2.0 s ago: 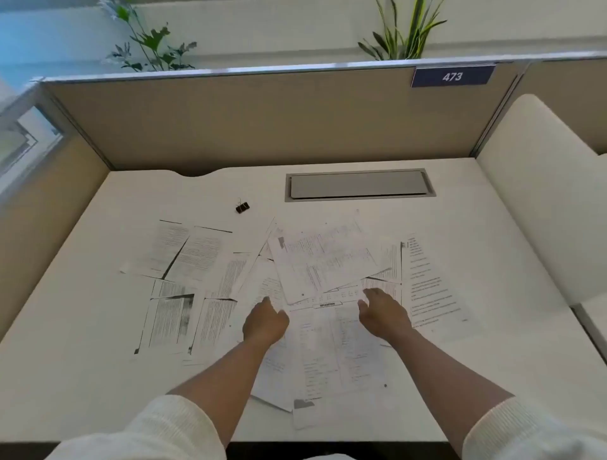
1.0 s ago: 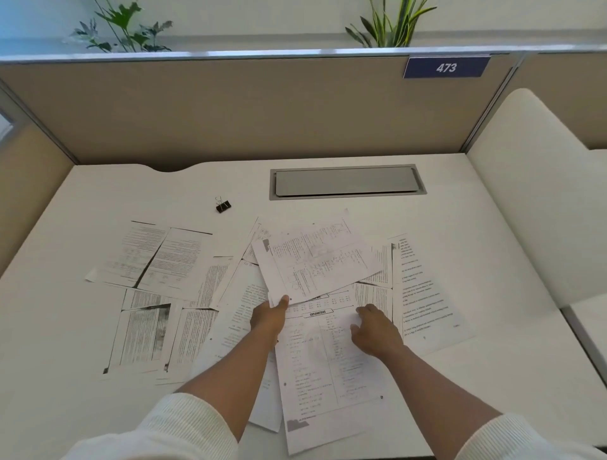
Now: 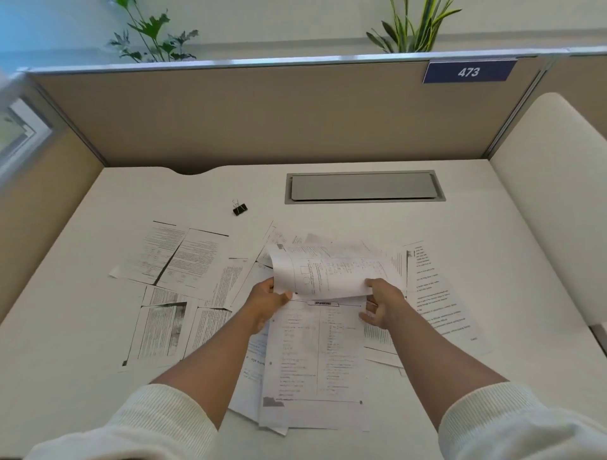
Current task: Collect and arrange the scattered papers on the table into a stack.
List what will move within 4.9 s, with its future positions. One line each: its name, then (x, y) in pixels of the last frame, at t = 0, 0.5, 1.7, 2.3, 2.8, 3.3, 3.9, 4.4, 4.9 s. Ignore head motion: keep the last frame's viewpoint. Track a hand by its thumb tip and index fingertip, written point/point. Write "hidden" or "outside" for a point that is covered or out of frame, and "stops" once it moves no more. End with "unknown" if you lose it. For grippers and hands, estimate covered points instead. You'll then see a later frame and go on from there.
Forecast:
two-column printed sheet: (332, 269) (354, 284) (322, 328) hidden hidden hidden hidden hidden hidden
two-column printed sheet with header: (316, 360) (309, 363) (307, 423) hidden hidden hidden hidden hidden hidden
text sheet with red heading: (252, 360) (252, 360) (252, 360) (252, 360) (252, 360) (260, 354) (246, 315) (233, 275) (274, 289)
stack of printed papers: hidden hidden hidden (321, 314) (343, 298) (344, 302) (359, 300) (361, 292) (357, 293)
left hand: (293, 294)/(290, 282) (284, 300)/(279, 293) (292, 292)/(291, 291) (280, 286)/(277, 271) (260, 314)/(228, 301) (264, 344)/(224, 320) (230, 294)/(228, 295) (226, 269)/(226, 270) (258, 273)/(260, 274)
right hand: (364, 283)/(363, 288) (386, 302)/(390, 303) (372, 320)/(360, 305) (352, 320)/(351, 312) (378, 307)/(374, 296) (381, 312)/(377, 299) (393, 312)/(390, 301) (397, 310)/(393, 296) (377, 307)/(366, 294)

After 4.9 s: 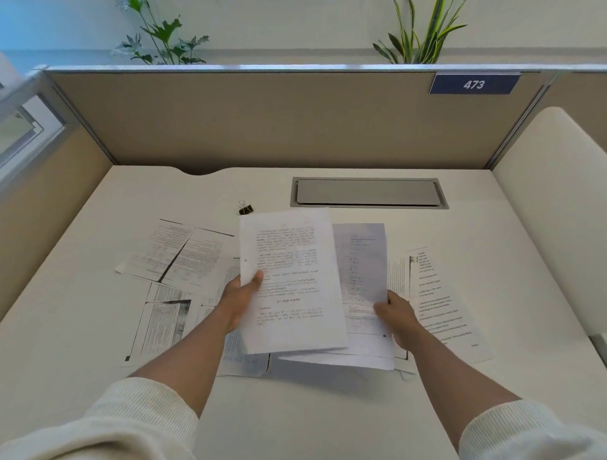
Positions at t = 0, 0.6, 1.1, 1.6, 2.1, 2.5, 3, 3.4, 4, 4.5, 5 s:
text sheet with red heading: (290, 281) (311, 291) hidden hidden hidden hidden hidden hidden hidden hidden hidden
photocopied sheet with diagram: (286, 248) (286, 248) (286, 248) (286, 248) (282, 210) (278, 218) (249, 207) (228, 205) (263, 266) (274, 292) hidden
stack of printed papers: (360, 296) (315, 299) (325, 294) (337, 279) (340, 275) (344, 281) (339, 287) (335, 288) (324, 293) (304, 296) (302, 296)
left hand: (264, 272)/(265, 273) (290, 282)/(288, 279) (284, 271)/(279, 274) (279, 272)/(249, 261) (280, 279)/(242, 265) (259, 271)/(250, 268) (227, 248)/(221, 248) (215, 242)/(211, 241) (268, 270)/(269, 262) (284, 280)/(279, 274) (273, 276)/(271, 273)
right hand: (381, 310)/(370, 297) (360, 288)/(346, 290) (367, 293)/(360, 281) (377, 281)/(371, 271) (377, 280)/(373, 268) (384, 284)/(378, 272) (382, 290)/(374, 277) (378, 292)/(369, 279) (362, 285)/(357, 273) (348, 282)/(336, 279) (336, 290)/(331, 277)

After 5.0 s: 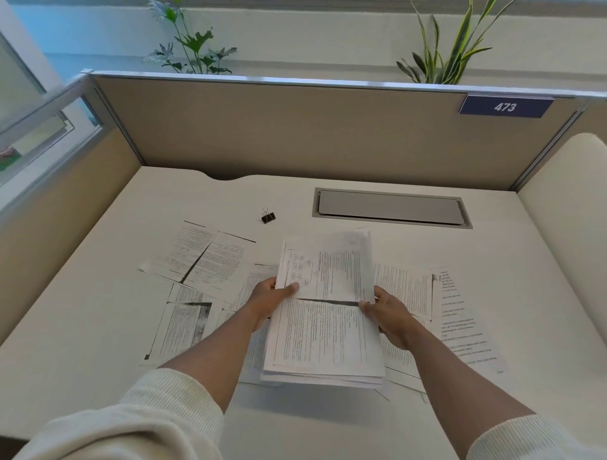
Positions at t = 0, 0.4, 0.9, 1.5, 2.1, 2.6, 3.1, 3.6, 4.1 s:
photocopied sheet with black wedge line: (197, 259) (197, 259) (197, 259) (200, 256) (207, 258) (214, 253) (216, 253) (258, 232) (304, 272)
stack of printed papers: (325, 307) (323, 298) (316, 285) (317, 285) (316, 285) (321, 286) (324, 291) (328, 294) (331, 303)
left hand: (298, 285)/(294, 282) (250, 280)/(246, 282) (226, 277)/(195, 296) (243, 269)/(198, 294) (233, 275)/(208, 286) (218, 285)/(200, 289) (210, 288)/(205, 279) (241, 271)/(248, 267) (273, 311)/(275, 294)
right hand: (360, 304)/(356, 291) (356, 297)/(353, 284) (346, 283)/(343, 272) (347, 283)/(344, 274) (346, 283)/(343, 273) (350, 285)/(348, 273) (357, 292)/(354, 279) (364, 296)/(360, 282) (364, 296)/(362, 283)

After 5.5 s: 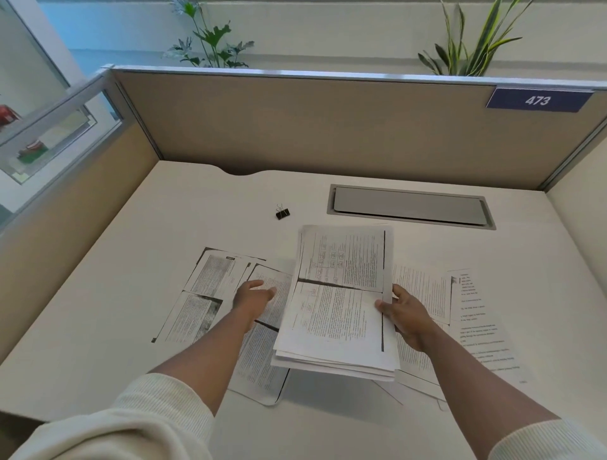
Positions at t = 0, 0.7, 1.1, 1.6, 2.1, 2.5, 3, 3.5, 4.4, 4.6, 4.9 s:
photocopied sheet with dark corners: (262, 328) (262, 328) (260, 327) (258, 328) (264, 317) (268, 293) (249, 247) (313, 275) (333, 288) hidden hidden
stack of printed papers: (340, 296) (336, 293) (330, 292) (327, 293) (333, 292) (347, 292) (358, 293) (347, 302) (330, 297) stops
left hand: (275, 289)/(264, 284) (261, 329)/(214, 306) (260, 328)/(213, 310) (261, 327)/(205, 304) (251, 308)/(230, 306) (234, 283)/(234, 284) (216, 261)/(218, 263) (276, 268)/(281, 264) (309, 291)/(301, 271) (310, 293)/(300, 274) (267, 280)/(262, 280)
right hand: (376, 305)/(374, 288) (371, 301)/(369, 285) (364, 299)/(364, 284) (360, 300)/(360, 285) (367, 300)/(367, 286) (382, 304)/(381, 288) (397, 309)/(393, 291) (377, 301)/(374, 286) (374, 288)/(364, 289) (365, 304)/(364, 290) (366, 304)/(364, 287)

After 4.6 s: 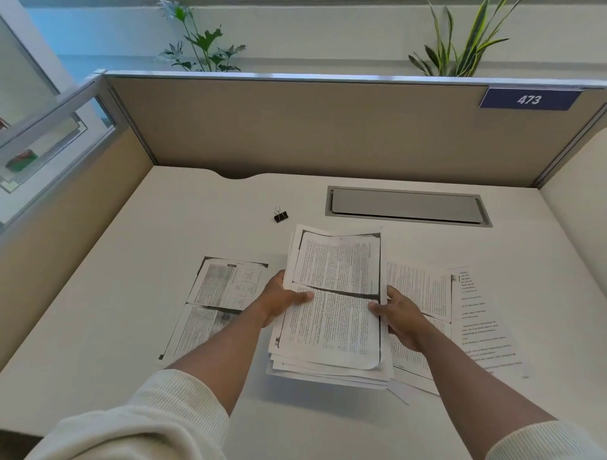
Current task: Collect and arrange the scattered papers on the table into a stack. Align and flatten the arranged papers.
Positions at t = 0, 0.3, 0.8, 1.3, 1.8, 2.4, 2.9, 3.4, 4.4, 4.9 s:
photocopied sheet with dark smudge: (216, 307) (216, 307) (216, 307) (204, 312) (207, 312) (233, 252) (307, 271) (320, 272) hidden hidden
stack of printed papers: (334, 302) (335, 299) (324, 297) (316, 297) (320, 299) (336, 302) (329, 300) (323, 287) (319, 238) (310, 254)
left hand: (313, 296)/(302, 277) (268, 284)/(263, 284) (220, 312)/(185, 311) (213, 313)/(163, 317) (212, 311)/(184, 318) (230, 252)/(239, 249) (288, 267)/(279, 268) (299, 279)/(297, 269) (296, 242)/(292, 227) (293, 251)/(290, 234)
right hand: (368, 305)/(366, 291) (369, 305)/(366, 288) (356, 302)/(354, 287) (347, 304)/(346, 288) (351, 306)/(351, 291) (368, 310)/(367, 297) (362, 298)/(361, 284) (361, 293)/(353, 280) (340, 254)/(343, 239) (342, 263)/(340, 243)

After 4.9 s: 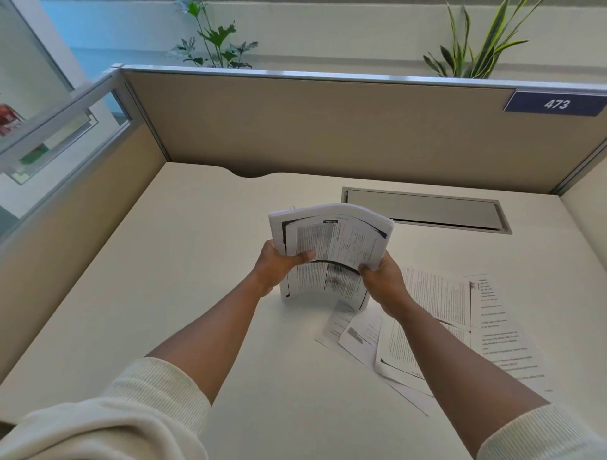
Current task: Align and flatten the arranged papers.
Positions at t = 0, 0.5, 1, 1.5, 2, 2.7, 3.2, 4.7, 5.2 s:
photocopied sheet with black border: (431, 320) (431, 320) (431, 320) (432, 320) (435, 319) (424, 316) (413, 313) (437, 267) (388, 268)
stack of printed papers: (330, 258) (332, 260) (328, 270) (348, 306) (361, 313) (361, 313) (342, 310) (321, 314) (318, 316)
left hand: (313, 254)/(309, 237) (305, 259)/(307, 251) (302, 260)/(307, 259) (329, 291)/(329, 293) (343, 299)/(336, 301) (342, 299)/(340, 305) (325, 297)/(323, 301) (307, 297)/(289, 296) (307, 298)/(296, 300)
right hand: (362, 268)/(360, 247) (370, 287)/(359, 264) (374, 283)/(378, 283) (432, 327)/(445, 324) (445, 339)/(461, 336) (443, 332)/(456, 326) (412, 322)/(453, 327) (473, 291)/(468, 289) (418, 287)/(417, 282)

